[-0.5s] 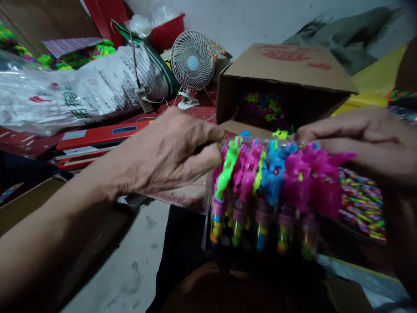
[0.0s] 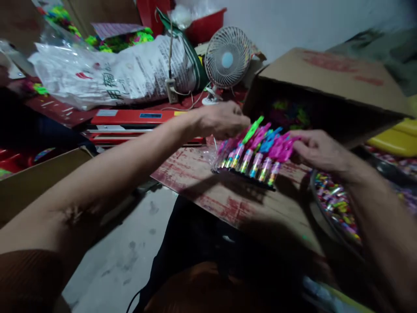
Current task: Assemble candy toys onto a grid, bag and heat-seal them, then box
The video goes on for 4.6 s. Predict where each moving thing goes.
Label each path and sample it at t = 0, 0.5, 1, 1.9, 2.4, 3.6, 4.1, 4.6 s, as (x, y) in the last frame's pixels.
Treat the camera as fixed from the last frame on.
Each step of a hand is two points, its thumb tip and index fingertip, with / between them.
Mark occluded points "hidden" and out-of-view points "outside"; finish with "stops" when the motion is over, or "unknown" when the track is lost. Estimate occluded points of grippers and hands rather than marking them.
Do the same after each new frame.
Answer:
clear bag of candy toys on a black grid: (253, 156) (248, 156) (249, 153) (251, 151) (251, 151) (254, 151) (259, 148) (260, 125)
left hand: (251, 129)/(237, 132) (238, 131)/(233, 139) (231, 141)/(226, 149) (233, 152)/(227, 154) (227, 147)/(227, 155) (239, 131)/(236, 131) (247, 116)/(242, 126) (263, 41)/(260, 56)
right hand: (285, 142)/(283, 151) (263, 152)/(266, 155) (262, 158)/(269, 166) (264, 158)/(260, 164) (267, 158)/(263, 163) (276, 135)/(273, 135) (294, 130)/(285, 135) (342, 58)/(320, 66)

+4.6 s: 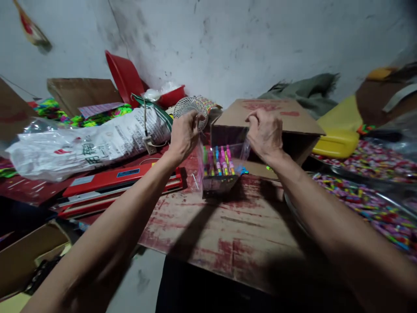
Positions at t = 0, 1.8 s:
clear bag of candy toys on a black grid: (220, 165) (228, 219)
left hand: (199, 115)/(203, 120) (234, 299)/(237, 306)
right hand: (253, 116)/(245, 120) (227, 268)/(227, 265)

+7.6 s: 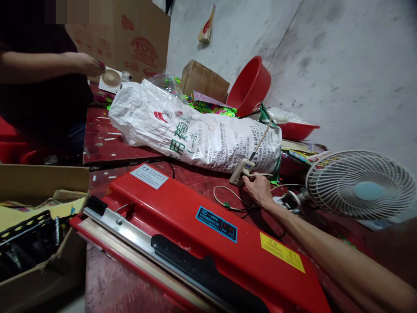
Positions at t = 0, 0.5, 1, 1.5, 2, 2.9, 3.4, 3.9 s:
right hand: (244, 178)/(246, 182) (244, 177)/(243, 183) (243, 176)/(242, 182) (245, 176)/(240, 182) (242, 175)/(241, 179) (240, 176)/(239, 179) (322, 222)/(330, 227) unknown

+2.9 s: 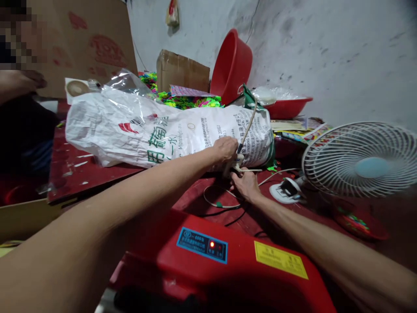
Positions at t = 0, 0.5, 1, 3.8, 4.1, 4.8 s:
red heat sealer with black handle: (208, 270) (208, 270) (208, 270) (208, 270) (208, 270) (198, 272)
left hand: (234, 155)/(231, 152) (236, 165)/(240, 152) unknown
right hand: (232, 173)/(232, 176) (320, 228)/(331, 229) unknown

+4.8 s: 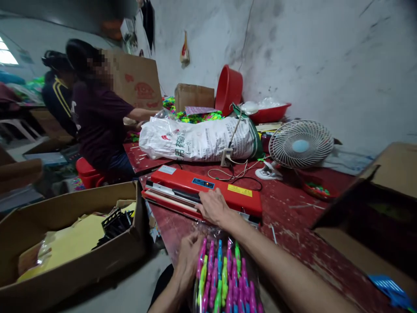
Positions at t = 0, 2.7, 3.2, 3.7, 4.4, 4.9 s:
clear bag of candy toys on a black grid: (225, 276) (234, 294) (234, 280) (235, 272) (229, 271) (227, 268)
red heat sealer with black handle: (202, 195) (226, 200) stops
left hand: (212, 231)/(206, 244) (198, 207)/(195, 212) (200, 208)/(199, 215) (195, 207)/(194, 209) (197, 207)/(198, 210) (183, 210)/(185, 208)
right hand: (196, 205)/(201, 201) (265, 222)/(260, 227) unknown

